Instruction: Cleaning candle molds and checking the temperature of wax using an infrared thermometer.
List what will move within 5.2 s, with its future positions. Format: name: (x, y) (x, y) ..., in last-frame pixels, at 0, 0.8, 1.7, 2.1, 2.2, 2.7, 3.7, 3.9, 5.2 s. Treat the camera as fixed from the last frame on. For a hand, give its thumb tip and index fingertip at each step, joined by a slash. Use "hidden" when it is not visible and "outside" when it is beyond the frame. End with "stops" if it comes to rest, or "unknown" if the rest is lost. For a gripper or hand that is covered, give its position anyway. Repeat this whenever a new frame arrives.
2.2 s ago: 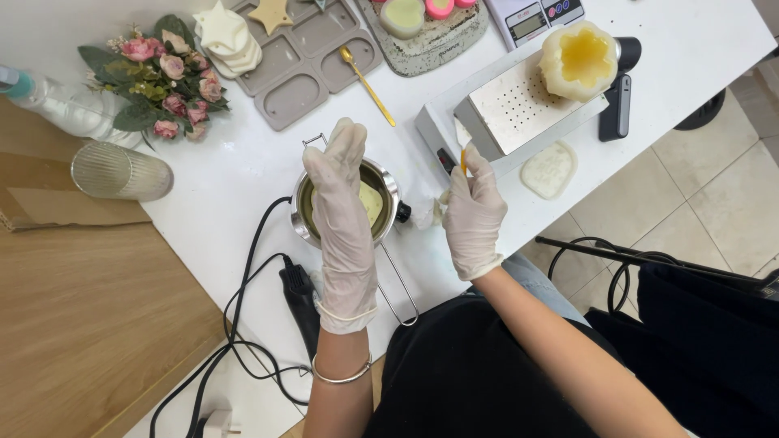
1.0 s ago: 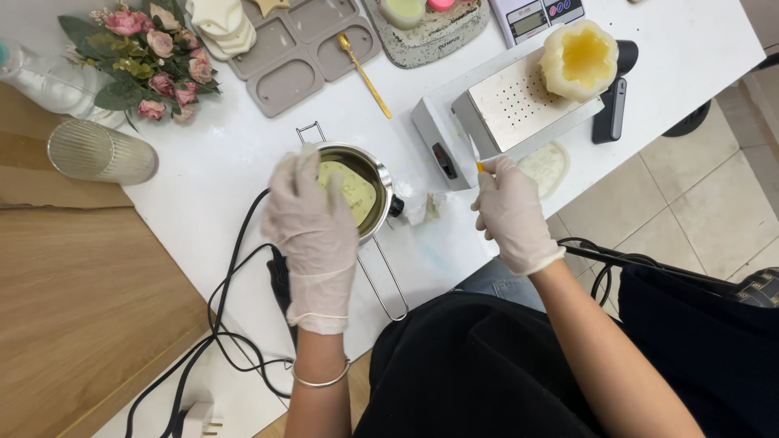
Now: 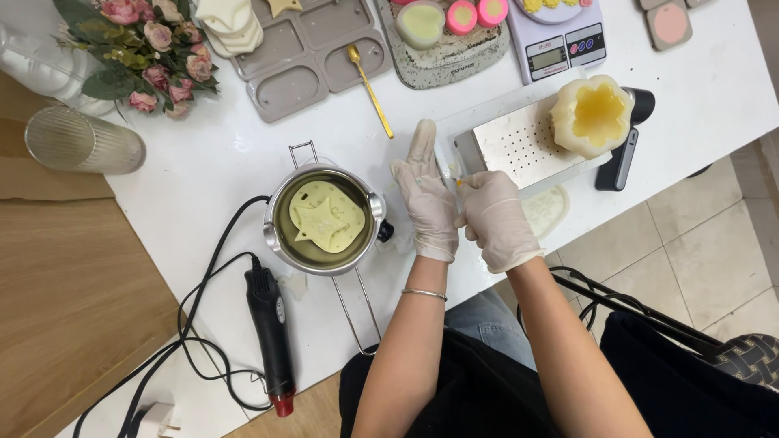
small knife with yellow handle: (459, 181) (445, 187) (336, 255) (395, 249) (444, 233) (494, 169) (489, 169) (484, 173) (480, 174)
left hand: (397, 161)/(425, 126) (391, 162)/(421, 129) (211, 247)/(248, 192) (282, 248)/(282, 196) (337, 242)/(327, 195) (458, 201)/(437, 160) (352, 226)/(390, 176) (341, 229)/(384, 177) (295, 262)/(357, 204)
right hand: (462, 189)/(454, 185) (446, 195)/(445, 185) (342, 266)/(332, 251) (389, 260)/(391, 244) (435, 247)/(440, 228) (486, 208)/(495, 180) (485, 199)/(493, 180) (482, 199)/(488, 179) (479, 202)/(485, 187)

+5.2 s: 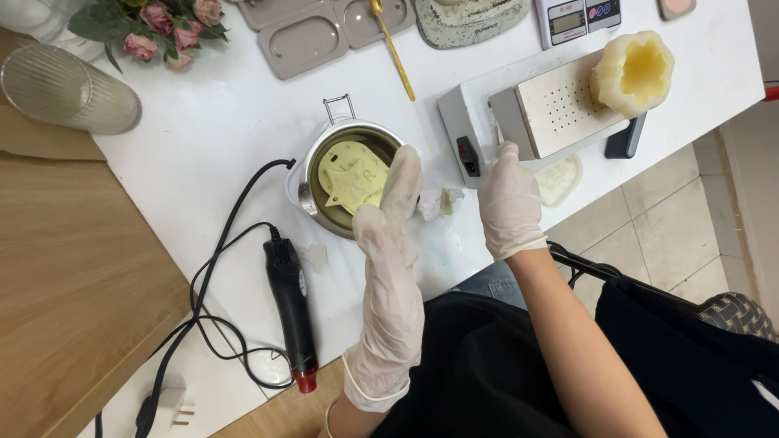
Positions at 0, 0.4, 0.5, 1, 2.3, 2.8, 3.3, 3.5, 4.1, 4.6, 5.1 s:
small knife with yellow handle: (500, 139) (500, 138) (499, 142) (515, 153) (504, 145) (502, 147) (498, 136) (497, 135) (480, 146) (406, 188) (409, 226)
left hand: (364, 220)/(406, 161) (348, 228)/(398, 166) (348, 229)/(398, 166) (358, 234)/(409, 171) (350, 249)/(400, 183) (467, 124)/(473, 85) (438, 110)/(455, 70) (442, 108)/(456, 68) (435, 113)/(461, 74) (306, 178)/(332, 103) (263, 221)/(287, 140)
right hand: (501, 167)/(506, 151) (499, 168)/(505, 156) (503, 177)/(509, 159) (512, 193)/(522, 165) (504, 177)/(510, 165) (492, 153)/(502, 143) (494, 145)/(493, 140) (493, 144)/(491, 137) (479, 156)/(475, 151) (416, 195)/(408, 189) (395, 207)/(388, 209)

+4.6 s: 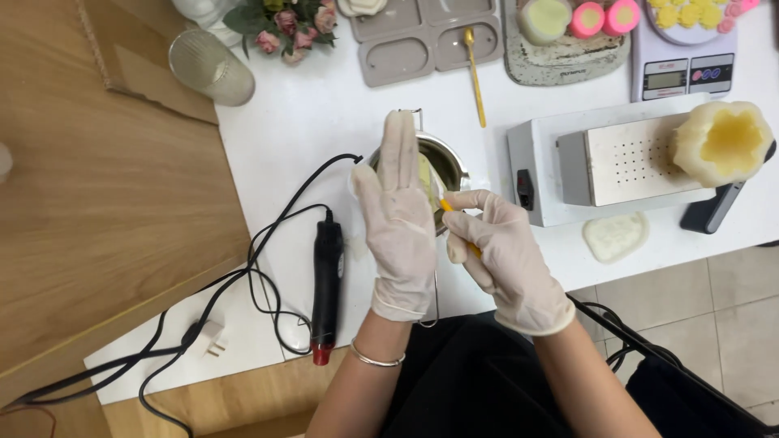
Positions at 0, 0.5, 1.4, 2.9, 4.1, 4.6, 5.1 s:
small knife with yellow handle: (447, 206) (441, 241) (440, 224) (544, 188) (461, 204) (426, 229) (515, 201)
left hand: (358, 172)/(399, 116) (314, 198)/(354, 138) (300, 197)/(339, 134) (522, 161)/(519, 140) (398, 204)/(436, 154) (412, 246)/(400, 193) (425, 220)/(384, 172)
right hand: (453, 214)/(448, 207) (432, 221)/(426, 221) (439, 237)/(431, 225) (544, 198)/(538, 198) (468, 215)/(460, 218) (433, 238)/(431, 246) (513, 217)/(516, 201)

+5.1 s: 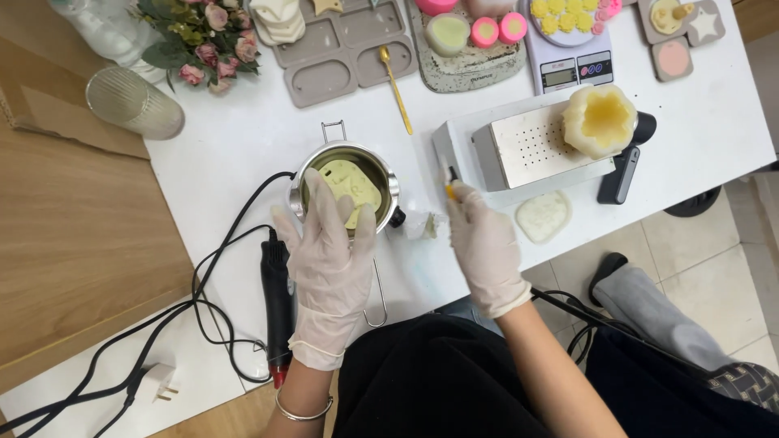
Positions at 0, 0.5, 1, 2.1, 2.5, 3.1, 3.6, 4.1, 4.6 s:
small knife with yellow handle: (450, 191) (474, 154) (463, 158) (453, 200) (453, 197) (450, 188) hidden hidden hidden
crumpled white tissue: (424, 225) (424, 225) (424, 225) (424, 225) (424, 225) (424, 225) (424, 225) (417, 205) (413, 201)
left hand: (367, 217)/(320, 176) (429, 135)/(428, 122) (415, 133)/(433, 114) (373, 209)/(355, 168) (365, 219)/(340, 175) (328, 212)/(296, 171) (296, 206)/(266, 173) (295, 212)/(271, 179) (295, 208)/(277, 177)
right hand: (451, 205)/(452, 192) (475, 177)/(476, 178) (466, 166)/(465, 157) (453, 224)/(452, 216) (446, 216)/(448, 213) (441, 206)/(441, 204) (440, 205)/(440, 202) (437, 199)/(438, 192) (428, 200)/(429, 195)

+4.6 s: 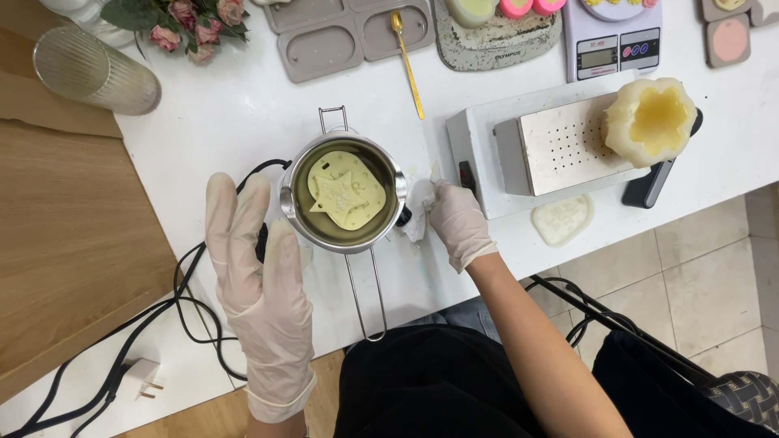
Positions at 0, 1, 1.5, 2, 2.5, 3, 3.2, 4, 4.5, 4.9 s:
crumpled white tissue: (420, 208) (417, 208) (410, 209) (413, 197) (416, 195) (421, 190) (423, 186) (415, 184) (419, 181) (411, 186)
left hand: (284, 231)/(264, 190) (262, 246)/(257, 209) (269, 241)/(272, 207) (258, 247)/(258, 210) (251, 251)/(254, 211) (247, 249)/(243, 210) (242, 248)/(242, 210) (242, 244)/(247, 209) (239, 246)/(242, 211) (242, 244)/(239, 206)
right hand: (435, 199)/(436, 193) (432, 202)/(429, 187) (420, 204)/(421, 191) (419, 201)/(420, 187) (425, 192)/(425, 179) (445, 190)/(443, 189) (443, 187)/(441, 183) (433, 183)/(436, 175) (428, 186)/(433, 176) (418, 192)/(421, 179)

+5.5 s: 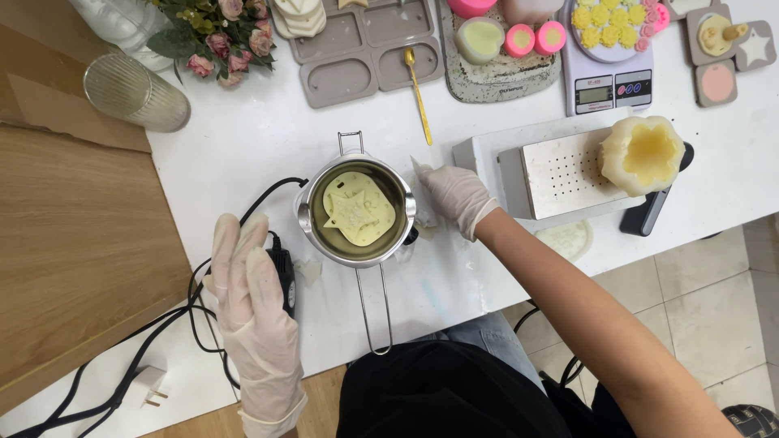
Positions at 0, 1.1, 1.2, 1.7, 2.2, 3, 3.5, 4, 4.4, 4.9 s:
small knife with yellow handle: (419, 168) hidden hidden hidden (442, 234) (417, 198) (407, 204) (437, 192) (453, 236) (443, 229)
crumpled white tissue: (424, 213) (428, 210) (429, 207) (427, 213) (418, 222) (418, 189) (421, 193) (444, 176) (447, 247) hidden
left hand: (256, 259)/(258, 228) (242, 272)/(247, 241) (240, 272)/(245, 240) (283, 285)/(281, 246) (529, 372)/(533, 354) (384, 263)/(374, 253) (370, 258)/(357, 249) (360, 278)/(358, 265) (414, 276)/(409, 261) (423, 204)/(409, 184)
right hand: (435, 184)/(428, 176) (431, 210)/(438, 212) (441, 217)/(438, 204) (436, 226)/(436, 225) (440, 244)/(443, 219) (409, 206)/(407, 206) (396, 215)/(394, 211) (419, 204)/(428, 179) (450, 245)/(451, 217) (435, 233)/(437, 216)

